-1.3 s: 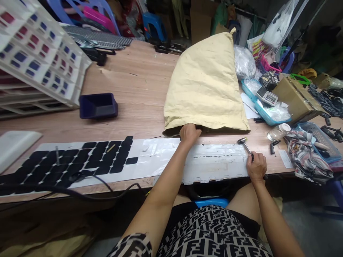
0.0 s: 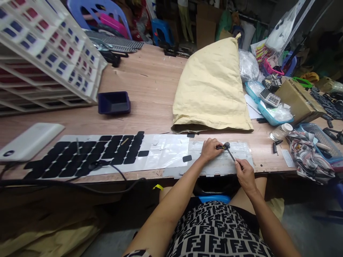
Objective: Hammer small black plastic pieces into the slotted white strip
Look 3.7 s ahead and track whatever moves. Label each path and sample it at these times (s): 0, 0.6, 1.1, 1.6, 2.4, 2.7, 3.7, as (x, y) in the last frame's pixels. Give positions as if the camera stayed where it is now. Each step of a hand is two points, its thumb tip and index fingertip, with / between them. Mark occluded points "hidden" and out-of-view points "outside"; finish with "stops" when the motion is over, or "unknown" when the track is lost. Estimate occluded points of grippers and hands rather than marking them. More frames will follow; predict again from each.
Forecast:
small hammer: (232, 154) (249, 147) (249, 147) (249, 147) (238, 154) (236, 154) (251, 146)
black plastic piece: (221, 147) (226, 192) hidden hidden hidden hidden hidden
left hand: (223, 149)/(223, 147) (225, 191)/(227, 188) (218, 169)/(219, 170) (196, 125)/(194, 124) (223, 151)/(223, 149) stops
right hand: (237, 161)/(233, 160) (254, 154)/(254, 152) (254, 154)/(255, 152) (254, 155)/(254, 153) (243, 162)/(240, 160) (241, 162)/(237, 161) (255, 153)/(255, 151)

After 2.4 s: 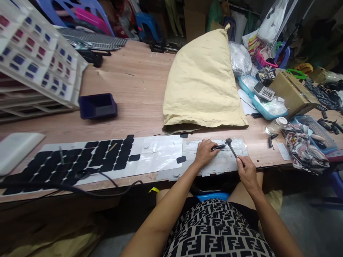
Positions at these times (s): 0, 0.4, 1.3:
small hammer: (234, 151) (232, 151) (247, 142)
right hand: (239, 159)/(236, 157) (236, 159)/(233, 158) (251, 149)/(252, 147)

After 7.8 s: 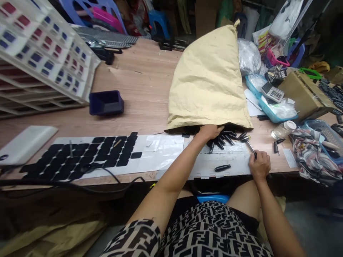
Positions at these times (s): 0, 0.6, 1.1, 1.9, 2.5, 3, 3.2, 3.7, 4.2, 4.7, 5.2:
small hammer: (250, 146) (250, 146) (252, 147) (234, 171) (229, 171) (240, 166) (246, 165) (243, 164) (243, 163) (235, 168) (228, 168)
black plastic piece: (222, 168) (227, 178) (214, 158) (219, 161) (218, 160) (221, 161) (222, 177) hidden hidden hidden hidden
black plastic piece: hidden hidden hidden hidden hidden hidden hidden hidden (203, 146) (218, 158) (218, 159)
left hand: (223, 129)/(217, 130) (223, 174)/(226, 171) (215, 162)/(210, 159) (217, 164)/(218, 161) (218, 163)/(218, 160) (219, 164)/(218, 161) (220, 180)/(220, 175) (209, 163)/(214, 158) (202, 149)/(203, 147) (217, 161)/(219, 157) (217, 162)/(219, 158)
right hand: (254, 154)/(255, 151) (254, 154)/(255, 151) (255, 155)/(255, 153) (236, 185)/(236, 172) (231, 185)/(229, 170) (242, 179)/(241, 166) (247, 176)/(246, 164) (244, 175)/(245, 162) (244, 176)/(245, 163) (238, 181)/(238, 168) (230, 182)/(229, 168)

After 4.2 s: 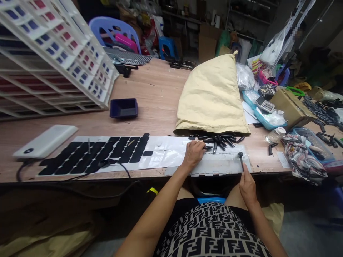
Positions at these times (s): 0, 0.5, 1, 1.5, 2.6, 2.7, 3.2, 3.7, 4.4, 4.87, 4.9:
small hammer: (242, 163) (235, 165) (229, 165) (246, 161) (244, 162) (245, 161) (231, 164) (229, 163) (251, 156) (247, 148) (247, 148)
black plastic piece: (206, 147) (220, 158) (219, 159) (221, 161) hidden hidden hidden hidden hidden hidden hidden
black plastic piece: hidden hidden hidden hidden (215, 157) (219, 159) (220, 158) (220, 158) (222, 163) stops
left hand: (205, 150)/(207, 148) (219, 161)/(220, 158) (219, 162)/(220, 158) (221, 163)/(222, 160) (214, 159)/(214, 156) (217, 161)/(218, 158) (219, 161)/(220, 157) (220, 161)/(220, 157) (221, 165)/(220, 161) stops
right hand: (243, 174)/(244, 163) (238, 177)/(238, 166) (232, 177)/(230, 165) (246, 170)/(246, 160) (245, 172)/(246, 161) (246, 172)/(246, 162) (235, 175)/(233, 164) (235, 173)/(233, 164) (254, 164)/(254, 157) (252, 156)/(250, 150) (252, 156)/(250, 150)

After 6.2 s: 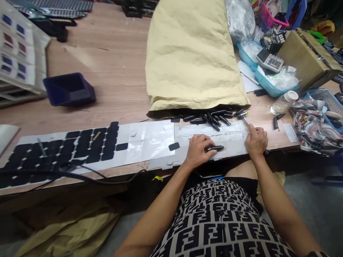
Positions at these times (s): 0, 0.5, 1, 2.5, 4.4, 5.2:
small hammer: (246, 121) (247, 123) (247, 123) (238, 135) (246, 124) (248, 125)
left hand: (214, 148)/(213, 145) (210, 169)/(215, 169) (215, 160)/(214, 159) (216, 139)/(216, 135) unknown
right hand: (250, 134)/(249, 124) (252, 137)/(251, 125) (253, 135)/(252, 125) (245, 149)/(241, 146) (251, 134)/(251, 128) (252, 135)/(252, 129)

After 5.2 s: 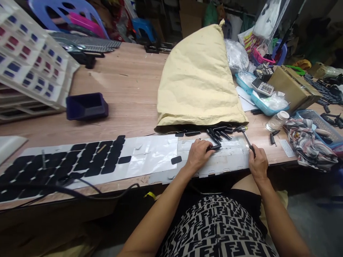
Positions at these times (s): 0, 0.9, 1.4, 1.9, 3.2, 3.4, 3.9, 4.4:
small hammer: (247, 140) (228, 156) (247, 146) (246, 146) (228, 151) (225, 153) (231, 148) (243, 141)
black plastic piece: (214, 148) (216, 148) (224, 167) hidden hidden hidden hidden hidden
left hand: (213, 149)/(212, 147) (216, 151)/(217, 148) (223, 170)/(224, 167) (217, 189)/(216, 183) (215, 148)/(213, 145) (215, 147)/(213, 145) (215, 147)/(212, 145) (219, 182)/(220, 181)
right hand: (251, 150)/(251, 144) (234, 169)/(230, 163) (252, 157)/(252, 152) (252, 157)/(252, 152) (234, 164)/(231, 159) (232, 163)/(229, 160) (237, 158)/(235, 153) (249, 152)/(249, 148)

